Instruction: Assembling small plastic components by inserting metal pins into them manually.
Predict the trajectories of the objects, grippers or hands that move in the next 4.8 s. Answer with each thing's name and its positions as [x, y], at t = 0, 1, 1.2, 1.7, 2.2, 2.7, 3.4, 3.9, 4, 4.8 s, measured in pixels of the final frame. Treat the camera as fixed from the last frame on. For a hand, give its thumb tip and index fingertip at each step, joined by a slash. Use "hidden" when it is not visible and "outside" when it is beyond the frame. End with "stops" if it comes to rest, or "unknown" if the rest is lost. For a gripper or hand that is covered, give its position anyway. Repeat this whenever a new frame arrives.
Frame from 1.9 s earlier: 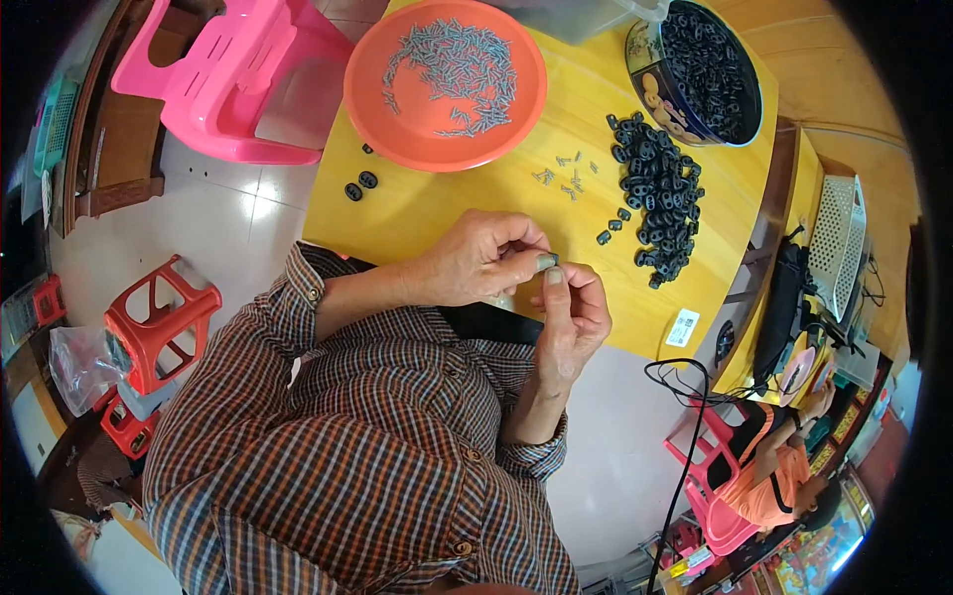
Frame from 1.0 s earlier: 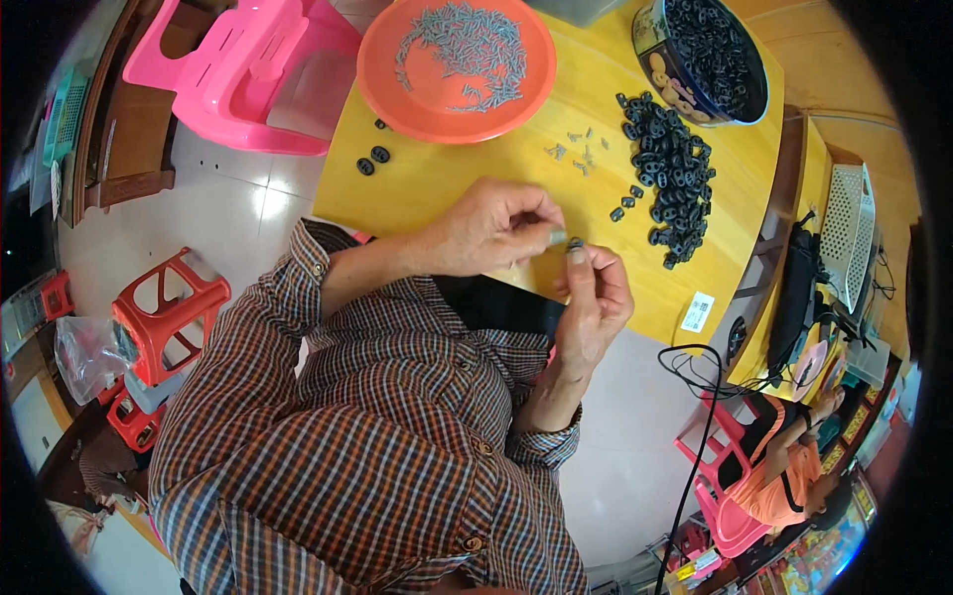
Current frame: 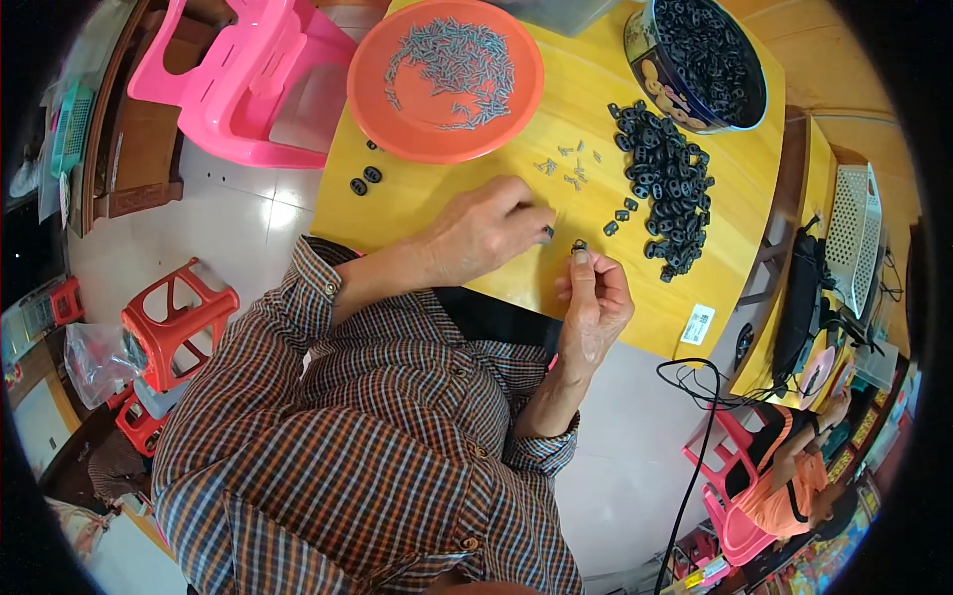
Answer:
left hand: [530, 231]/[542, 212] [515, 185]/[523, 176] [520, 187]/[528, 182] [550, 235]/[560, 235] [563, 242]/[569, 242] [563, 230]/[568, 231] stops
right hand: [584, 253]/[579, 258] [576, 250]/[572, 254] [578, 247]/[576, 251] [583, 242]/[584, 236] [592, 245]/[589, 245] [587, 252]/[584, 253] [583, 248]/[578, 250] [579, 250]/[575, 258] [577, 250]/[574, 256] [588, 250]/[581, 256]

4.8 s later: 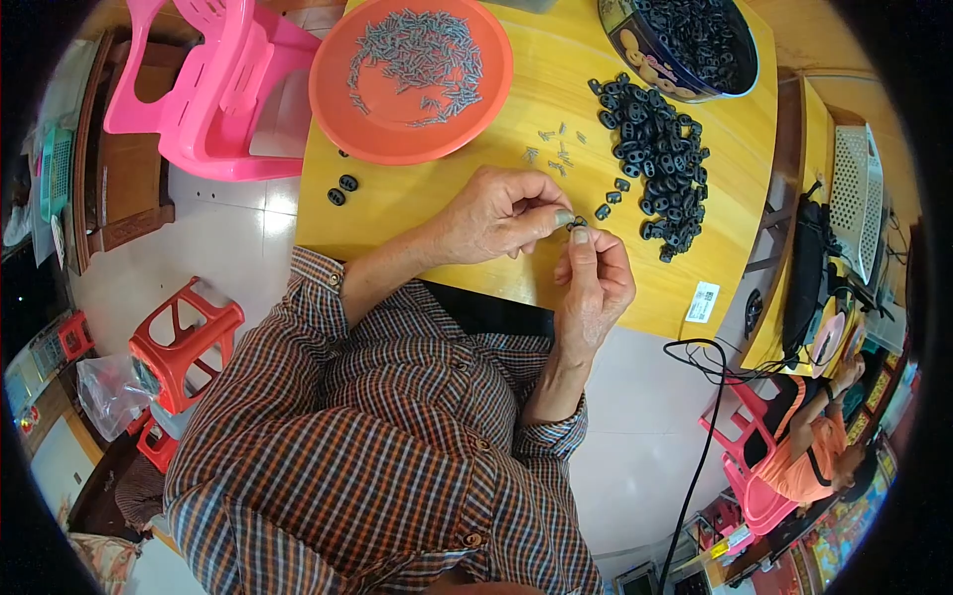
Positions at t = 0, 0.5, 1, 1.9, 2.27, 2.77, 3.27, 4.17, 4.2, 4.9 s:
small black plastic insert: [578, 222] [573, 221] [579, 230] [659, 270] [656, 266] [650, 262] [649, 260] [618, 246] [618, 246] [612, 242]
left hand: [559, 214]/[563, 218] [559, 214]/[557, 220] [560, 217]/[568, 222] [615, 235]/[629, 224] [609, 219]/[615, 209] [617, 217]/[623, 204] [617, 179]/[624, 165] [599, 232]/[620, 214] [598, 232]/[618, 214] [592, 233]/[611, 214]
right hand: [584, 232]/[579, 238] [576, 231]/[572, 239] [587, 240]/[580, 248] [662, 280]/[650, 283] [660, 275]/[650, 279] [654, 271]/[643, 277] [653, 270]/[642, 273] [625, 258]/[617, 261] [624, 257]/[615, 260] [616, 253]/[609, 258]

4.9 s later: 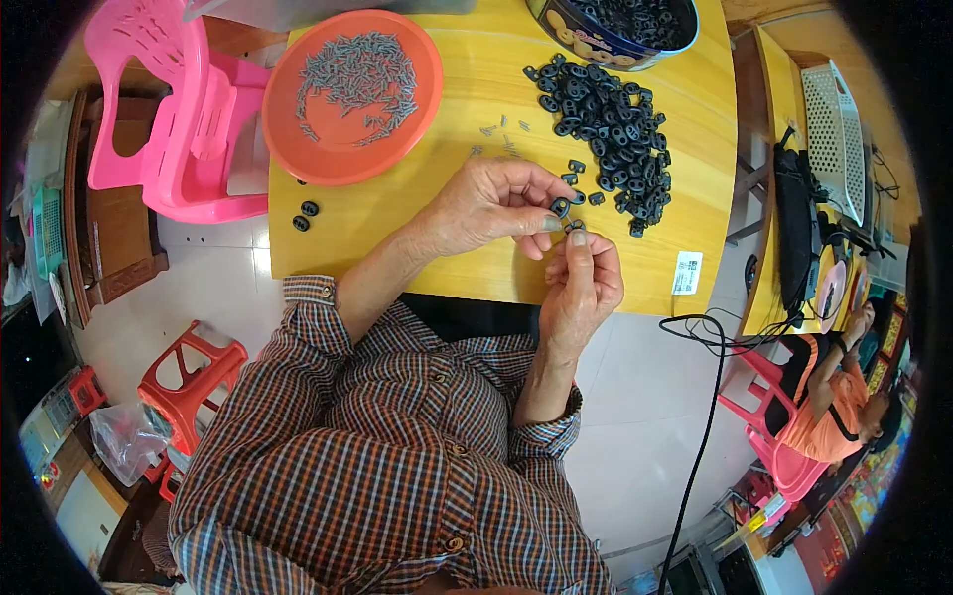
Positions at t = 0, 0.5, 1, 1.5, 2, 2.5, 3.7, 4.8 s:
small black plastic insert: [575, 226] [584, 227] [592, 227] [594, 228] [579, 223] [572, 224] [566, 228] [556, 238]
black oval plastic shell: [560, 207] [563, 208] [563, 220] [564, 210] [560, 205] [562, 209] [562, 223] [554, 235]
left hand: [550, 220]/[568, 197] [552, 218]/[574, 199] [549, 226]/[567, 211] [554, 213]/[569, 196] [548, 212]/[570, 193] [549, 217]/[576, 197] [546, 227]/[573, 213] [533, 237]/[564, 225]
right hand: [581, 236]/[576, 243] [590, 237]/[583, 243] [591, 239]/[590, 233] [593, 241]/[590, 235] [585, 237]/[580, 237] [578, 234]/[572, 235] [573, 238]/[571, 246] [566, 248]/[558, 250]

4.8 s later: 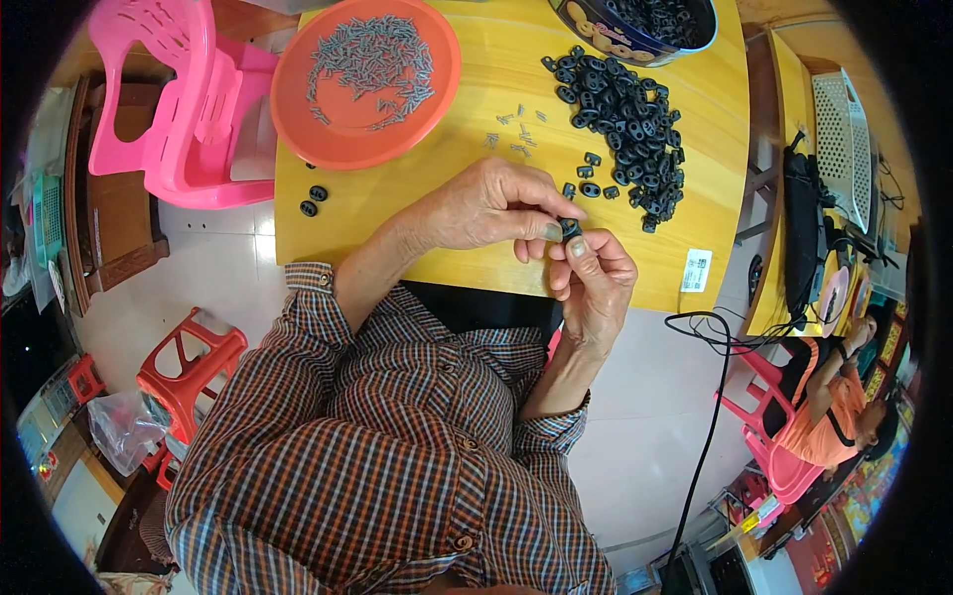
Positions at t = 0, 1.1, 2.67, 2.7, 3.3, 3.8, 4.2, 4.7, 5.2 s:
small black plastic insert: [570, 231] [499, 200] hidden hidden hidden hidden hidden hidden hidden
black oval plastic shell: [569, 228] [499, 198] hidden hidden hidden hidden hidden hidden hidden
left hand: [548, 228]/[580, 218] [485, 196]/[495, 184] [475, 156]/[479, 138] [475, 155]/[479, 139] [481, 153]/[486, 146] [546, 205]/[557, 204] [557, 210]/[563, 210] [548, 197]/[555, 198] [540, 187]/[550, 191]
right hand: [580, 242]/[572, 243] [542, 233]/[553, 222] [581, 202]/[587, 198] [582, 203]/[588, 198] [570, 204]/[571, 202] [581, 202]/[580, 194] [586, 208]/[582, 203] [590, 211]/[582, 209] [574, 209]/[564, 211]

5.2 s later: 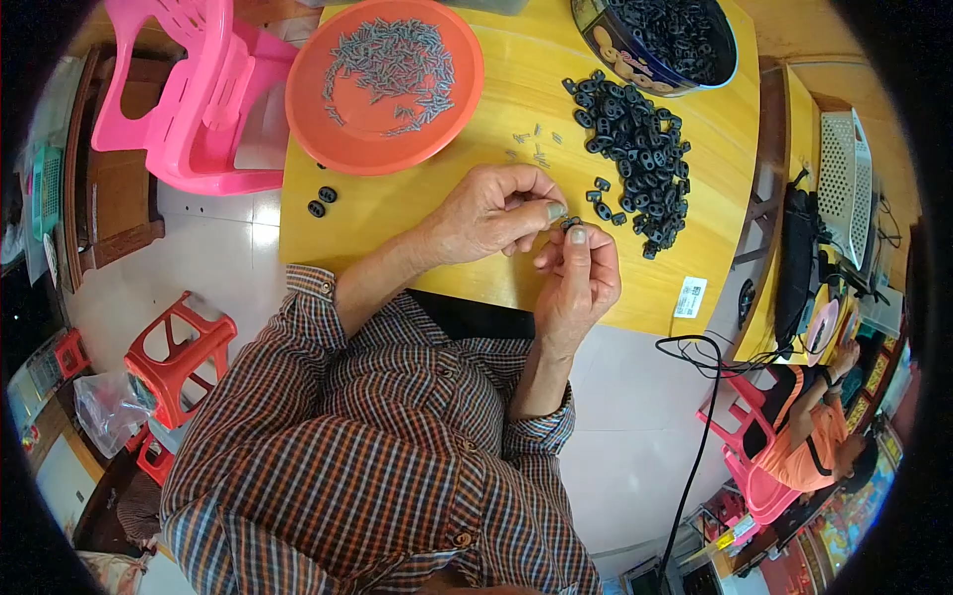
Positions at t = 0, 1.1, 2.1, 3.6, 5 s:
small black plastic insert: [572, 223] [566, 223] [572, 222] [626, 247] [602, 239]
left hand: [551, 209]/[559, 213] [547, 216]/[551, 217] [560, 211]/[562, 218] [580, 217]/[601, 207] [575, 229]/[596, 204]
right hand: [582, 232]/[571, 233] [573, 232]/[567, 241] [577, 230]/[569, 237] [627, 256]/[614, 261] [608, 250]/[595, 252]

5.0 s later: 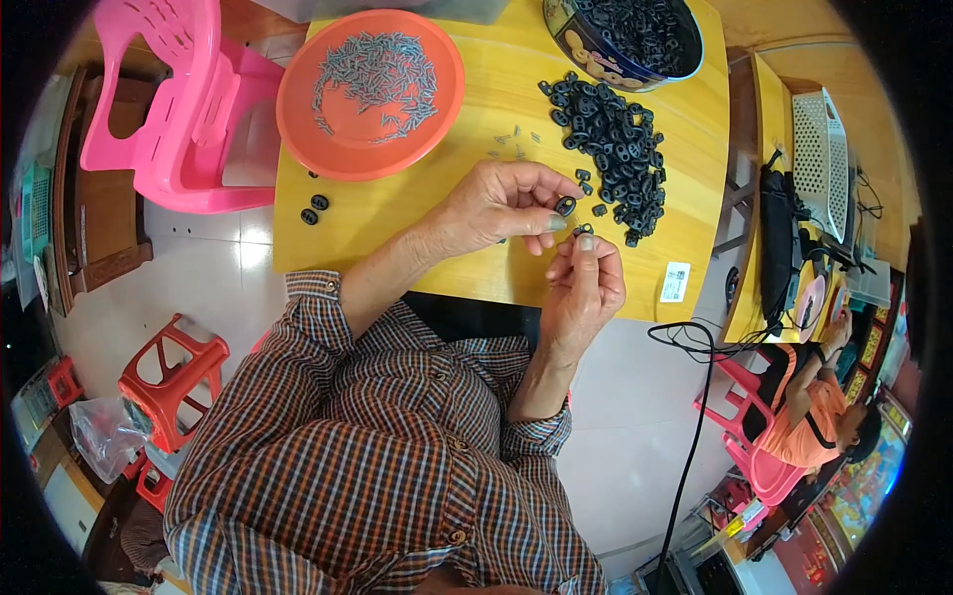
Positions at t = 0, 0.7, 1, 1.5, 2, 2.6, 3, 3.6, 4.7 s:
small black plastic insert: [584, 231] [576, 227] [572, 227] [565, 232] [562, 234] [552, 241] [558, 237] [549, 234] [491, 211]
black oval plastic shell: [564, 205] [564, 214] [565, 220] [560, 226] [559, 231] [552, 241] [558, 237] [548, 233] [491, 211]
left hand: [557, 222]/[576, 197] [554, 230]/[576, 206] [553, 232]/[576, 211] [547, 236]/[572, 217] [546, 238]/[570, 221] [543, 247]/[566, 235] [547, 253]/[570, 235] [537, 251]/[561, 225] [481, 219]/[498, 198]
right hand: [591, 240]/[578, 244] [581, 237]/[572, 243] [578, 235]/[569, 244] [577, 241]/[567, 243] [571, 245]/[563, 247] [560, 249]/[552, 254] [567, 245]/[558, 248] [563, 242]/[551, 242] [546, 240]/[545, 238]

